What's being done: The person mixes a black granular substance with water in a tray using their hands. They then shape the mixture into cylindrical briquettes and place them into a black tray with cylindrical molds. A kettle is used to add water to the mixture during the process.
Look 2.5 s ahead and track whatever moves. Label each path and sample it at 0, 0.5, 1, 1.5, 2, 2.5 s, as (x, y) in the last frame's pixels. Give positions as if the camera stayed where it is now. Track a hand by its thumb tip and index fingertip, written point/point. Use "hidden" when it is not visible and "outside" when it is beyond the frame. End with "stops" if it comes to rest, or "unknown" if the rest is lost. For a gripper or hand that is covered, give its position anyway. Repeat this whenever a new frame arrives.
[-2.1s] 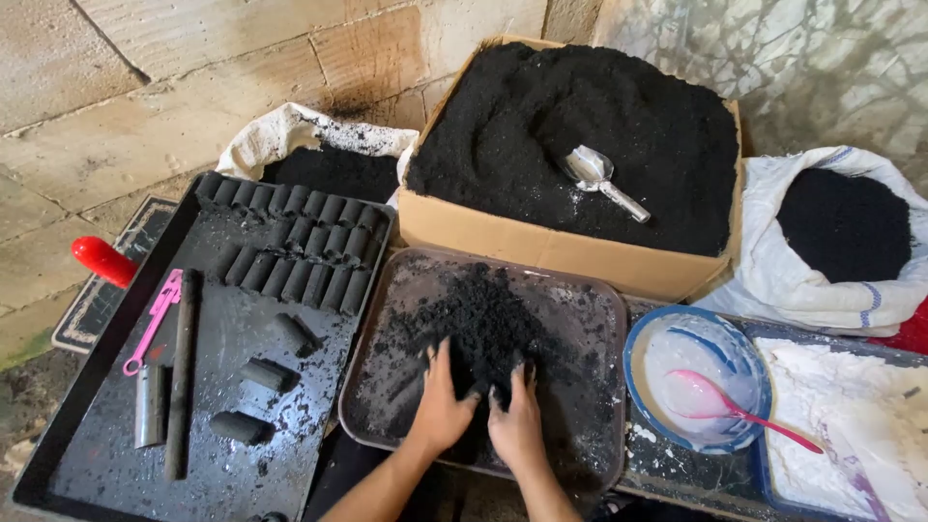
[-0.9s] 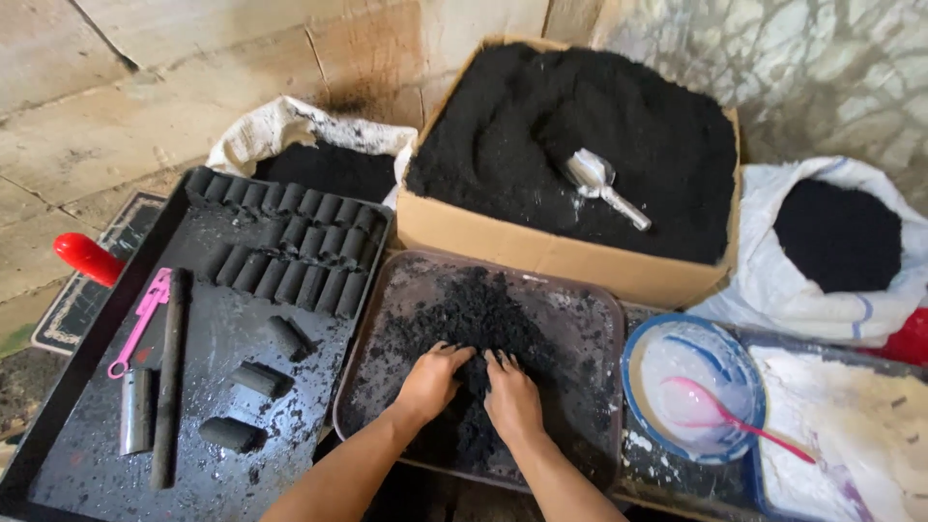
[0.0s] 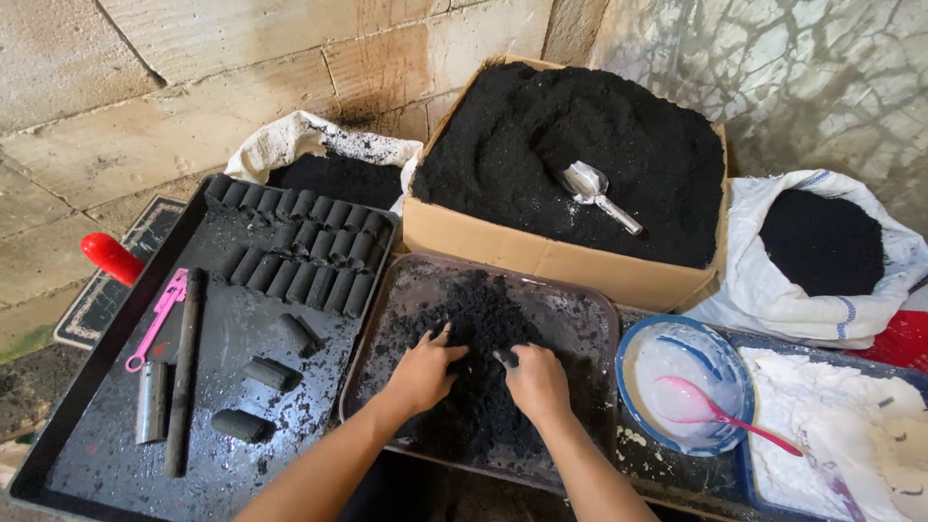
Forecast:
pile of damp black granular mixture: (476, 355) (474, 355) (482, 357) (484, 352) (496, 353) (496, 352)
left hand: (449, 377)/(464, 353) (454, 369)/(455, 359) (464, 368)/(466, 361) (459, 356)/(482, 332) (466, 368)/(460, 319) (474, 397)/(460, 341)
right hand: (510, 365)/(512, 353) (511, 357)/(515, 364) (510, 380)/(520, 358) (523, 382)/(508, 352) (549, 352)/(564, 345) (589, 416)/(609, 408)

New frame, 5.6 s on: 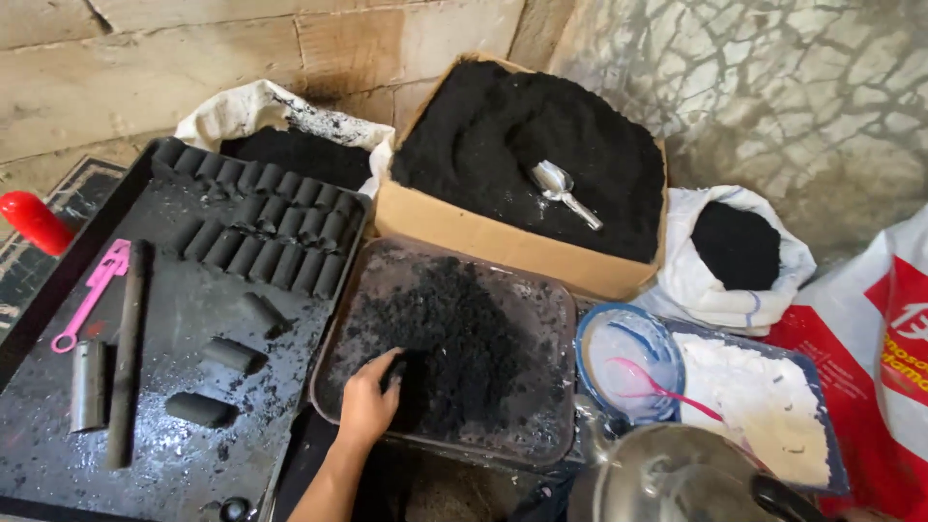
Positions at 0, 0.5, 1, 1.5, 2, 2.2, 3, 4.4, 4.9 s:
stainless steel kettle: (682, 486) (604, 417) (586, 388) (591, 374) (591, 367) (586, 360) (554, 353) outside outside
left hand: (398, 377)/(399, 347) (375, 374)/(376, 345) (376, 373)/(375, 344) (380, 373)/(372, 344) (381, 372)/(373, 344) (381, 373)/(374, 345) (379, 372)/(376, 345) (394, 378)/(387, 348) (396, 379)/(391, 350)
right hand: outside/(869, 490) (664, 425)/(678, 426) (622, 356)/(633, 356) (616, 336)/(636, 331) (619, 334)/(633, 329) (614, 326)/(629, 318) (584, 334)/(590, 312) outside outside

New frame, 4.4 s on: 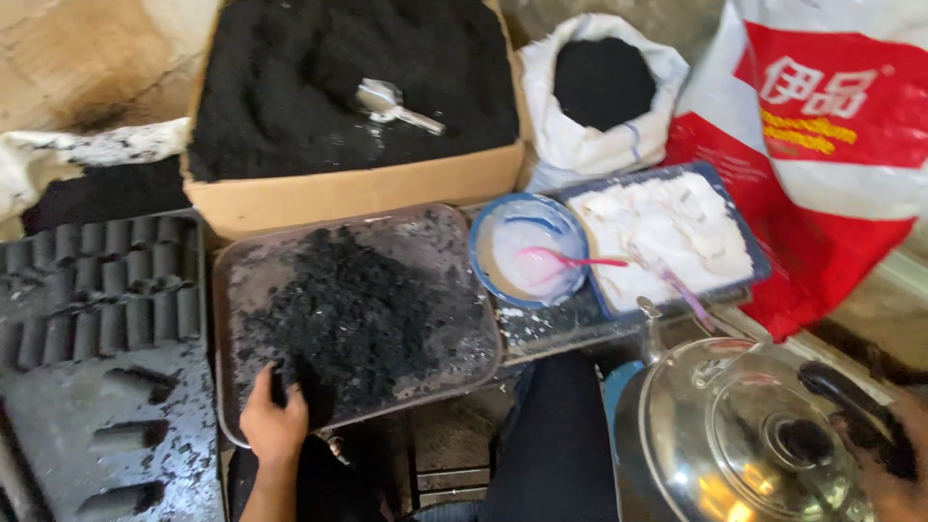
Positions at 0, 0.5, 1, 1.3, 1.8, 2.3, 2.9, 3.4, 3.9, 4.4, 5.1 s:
stainless steel kettle: (747, 442) (764, 465) (712, 428) (713, 426) (672, 409) (672, 409) hidden hidden hidden hidden hidden
left hand: (292, 387)/(270, 363) (297, 386)/(278, 362) (305, 389)/(288, 364) (308, 386)/(290, 363) (307, 384)/(287, 363) (336, 407)/(269, 359) (329, 352)/(322, 305) (300, 312)/(306, 286) (313, 370)/(307, 291) (301, 315)/(313, 284) (280, 309)/(299, 286)
right hand: (833, 426)/(864, 391) (814, 468)/(826, 468) (747, 441)/(753, 444) (762, 446)/(762, 452) (766, 423)/(798, 411) (379, 360)/(413, 315) (347, 335)/(335, 306) (340, 278)/(323, 262) (342, 347)/(317, 288) (352, 290)/(332, 275) (342, 294)/(324, 283)

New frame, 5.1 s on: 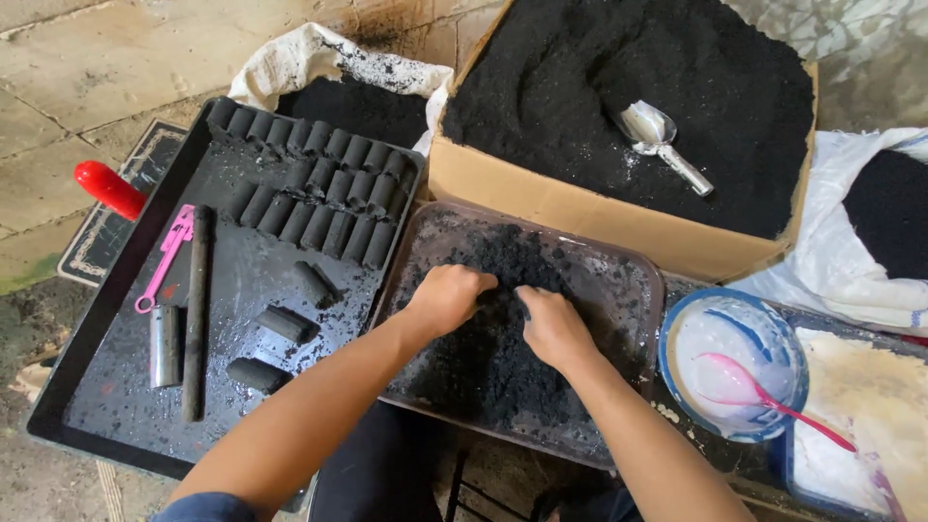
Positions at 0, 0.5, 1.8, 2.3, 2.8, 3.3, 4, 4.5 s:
left hand: (469, 298)/(494, 284) (463, 398)/(456, 299) (445, 386)/(478, 320) (479, 349)/(508, 292) (470, 286)/(504, 263) (473, 300)/(497, 266) (479, 344)/(503, 270) (469, 311)/(501, 281)
right hand: (533, 315)/(518, 293) (519, 377)/(568, 344) (503, 380)/(501, 336) (513, 350)/(515, 309) (546, 313)/(541, 284) (530, 310)/(524, 276) (497, 345)/(517, 285) (515, 331)/(512, 290)

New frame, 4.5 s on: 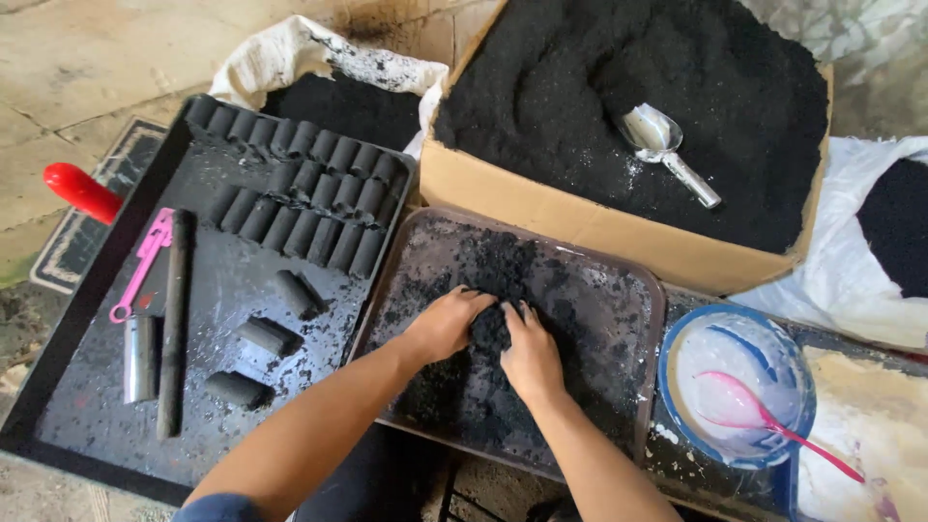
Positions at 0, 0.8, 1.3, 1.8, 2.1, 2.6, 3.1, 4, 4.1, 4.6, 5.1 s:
left hand: (461, 329)/(495, 298) (454, 408)/(470, 319) (487, 345)/(503, 290) (485, 310)/(498, 285) (466, 366)/(487, 314) (471, 390)/(499, 308) (480, 321)/(499, 300) (459, 350)/(423, 284) (476, 322)/(431, 266) (459, 393)/(497, 317) (478, 334)/(498, 292)
right hand: (510, 349)/(507, 306) (504, 404)/(519, 337) (500, 338)/(518, 300) (536, 324)/(538, 293) (508, 383)/(510, 333) (508, 386)/(511, 319) (529, 343)/(526, 304) (528, 349)/(556, 310) (523, 324)/(550, 296) (498, 381)/(510, 316) (504, 343)/(516, 303)

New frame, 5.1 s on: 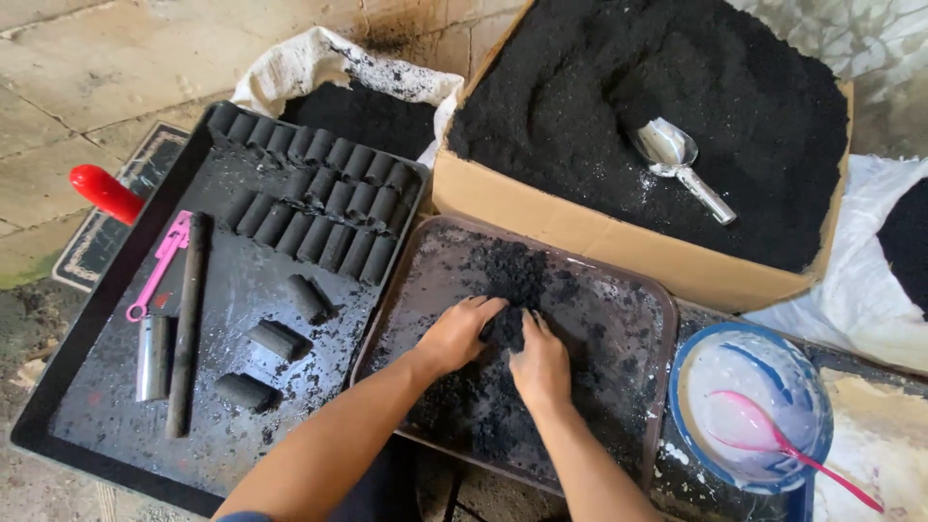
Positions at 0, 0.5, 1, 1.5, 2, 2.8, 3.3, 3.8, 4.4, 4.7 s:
pile of damp black granular mixture: (502, 334) (503, 354) (503, 355) (502, 338) (493, 341) (490, 361) (490, 357) (499, 336) (500, 345) (498, 344)
left hand: (486, 342)/(507, 301) (464, 353)/(491, 310) (460, 412)/(469, 336) (493, 377)/(506, 309) (471, 335)/(493, 307) (455, 328)/(480, 300) (431, 430)/(466, 337) (473, 353)/(510, 288) (482, 330)/(512, 268) (494, 334)/(511, 266)
right hand: (512, 352)/(525, 312) (540, 358)/(540, 329) (526, 424)/(545, 374) (491, 358)/(522, 324) (521, 346)/(511, 314) (511, 374)/(530, 314) (513, 442)/(513, 371) (522, 356)/(517, 304) (533, 329)/(525, 283) (515, 314)/(519, 279)

